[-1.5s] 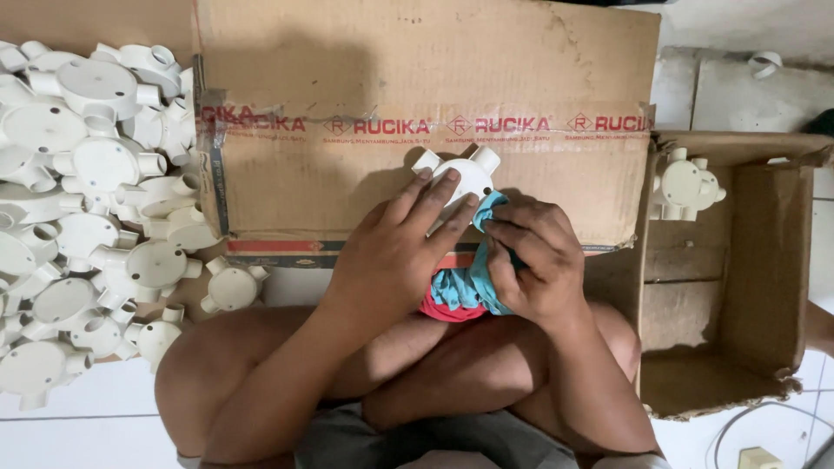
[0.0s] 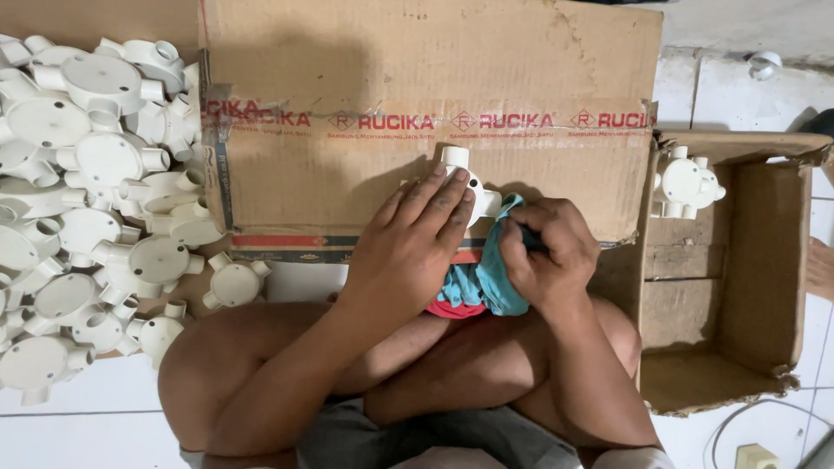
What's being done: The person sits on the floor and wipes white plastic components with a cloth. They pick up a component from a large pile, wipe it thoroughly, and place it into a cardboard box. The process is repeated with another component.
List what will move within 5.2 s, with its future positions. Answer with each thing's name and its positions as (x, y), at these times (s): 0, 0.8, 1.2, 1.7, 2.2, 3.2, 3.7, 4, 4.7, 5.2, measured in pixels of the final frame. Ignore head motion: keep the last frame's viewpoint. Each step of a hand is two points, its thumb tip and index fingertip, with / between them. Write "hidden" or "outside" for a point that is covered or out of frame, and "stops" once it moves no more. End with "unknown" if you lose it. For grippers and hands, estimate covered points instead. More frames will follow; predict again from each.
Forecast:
left hand: (455, 228)/(471, 196) (447, 227)/(471, 194) (448, 228)/(471, 194) (448, 232)/(471, 198) (449, 227)/(470, 195) (443, 229)/(468, 197) (441, 229)/(470, 201) (456, 228)/(474, 190) (458, 231)/(468, 187) (467, 246)/(466, 183)
right hand: (514, 215)/(515, 215) (504, 217)/(503, 223) (491, 218)/(490, 211) (486, 230)/(481, 219) (490, 204)/(480, 181) (518, 224)/(508, 214) (494, 206)/(488, 194) (501, 222)/(489, 209) (506, 214)/(494, 208) (485, 224)/(485, 211)

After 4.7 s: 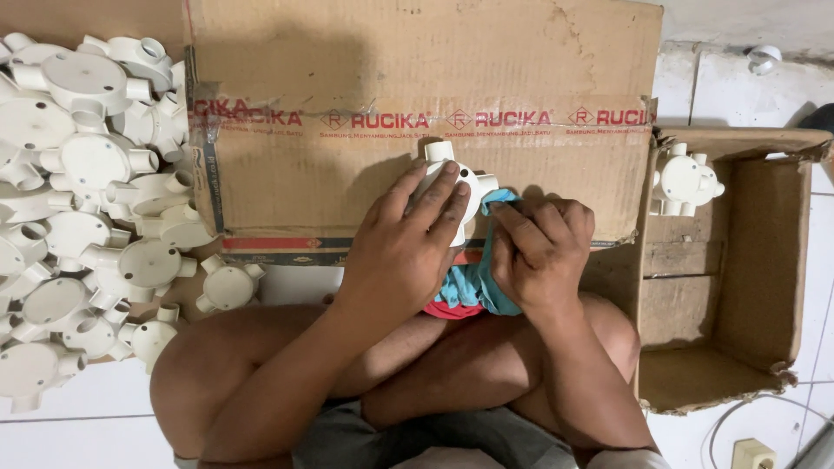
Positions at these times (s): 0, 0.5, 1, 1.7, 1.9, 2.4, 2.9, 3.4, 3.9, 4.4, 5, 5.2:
white plastic junction box: (448, 191) (448, 190) (450, 187) (453, 190) (454, 191) (451, 191) (454, 189) (445, 193) (440, 198) (440, 201) stops
turquoise and red cloth: (482, 272) (474, 273) (475, 273) (475, 274) (476, 275) (475, 275) (463, 276) (462, 277) (464, 276) stops
left hand: (455, 232)/(465, 187) (464, 246)/(463, 183) (465, 240)/(465, 181) (464, 246)/(465, 187) (456, 226)/(469, 188) (460, 234)/(467, 189) (450, 215)/(466, 183) (445, 220)/(452, 193) (445, 229)/(445, 197) (432, 240)/(466, 220) (450, 239)/(460, 208) (447, 235)/(460, 205)
right hand: (503, 213)/(491, 208) (482, 224)/(482, 211) (492, 241)/(478, 235) (492, 243)/(473, 230) (493, 243)/(474, 238) (493, 252)/(473, 244) (482, 251)/(465, 239) (487, 251)/(463, 234) (481, 246)/(462, 237) (491, 218)/(481, 219) (479, 231)/(471, 229) (504, 229)/(488, 221)

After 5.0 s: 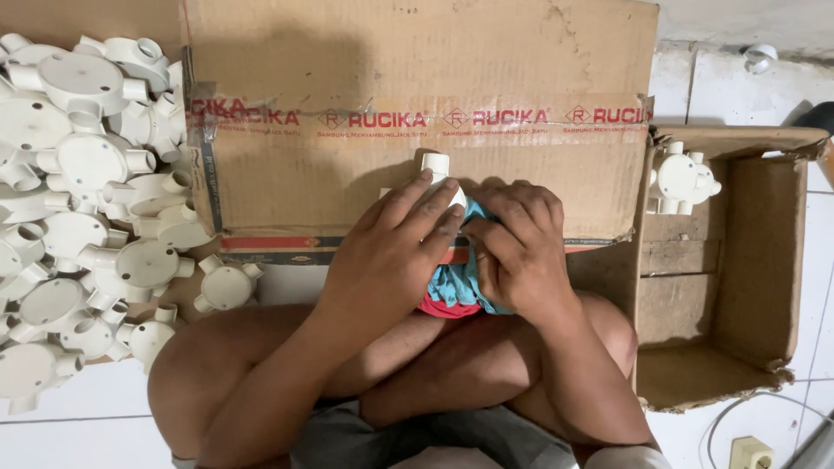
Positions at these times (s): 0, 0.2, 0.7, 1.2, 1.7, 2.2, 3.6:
turquoise and red cloth: (464, 272) (467, 271) (470, 271) (466, 275) (469, 275) (481, 271) (463, 275)
left hand: (447, 238)/(456, 207) (444, 234)/(456, 203) (449, 250)/(456, 203) (454, 254)/(458, 199) (460, 254)/(458, 197) (448, 245)/(455, 201) (437, 237)/(456, 206)
right hand: (476, 229)/(468, 227) (501, 227)/(485, 219) (488, 215)/(476, 214) (485, 218)/(476, 216) (499, 214)/(482, 211) (523, 203)/(514, 201) (479, 200)/(472, 188)

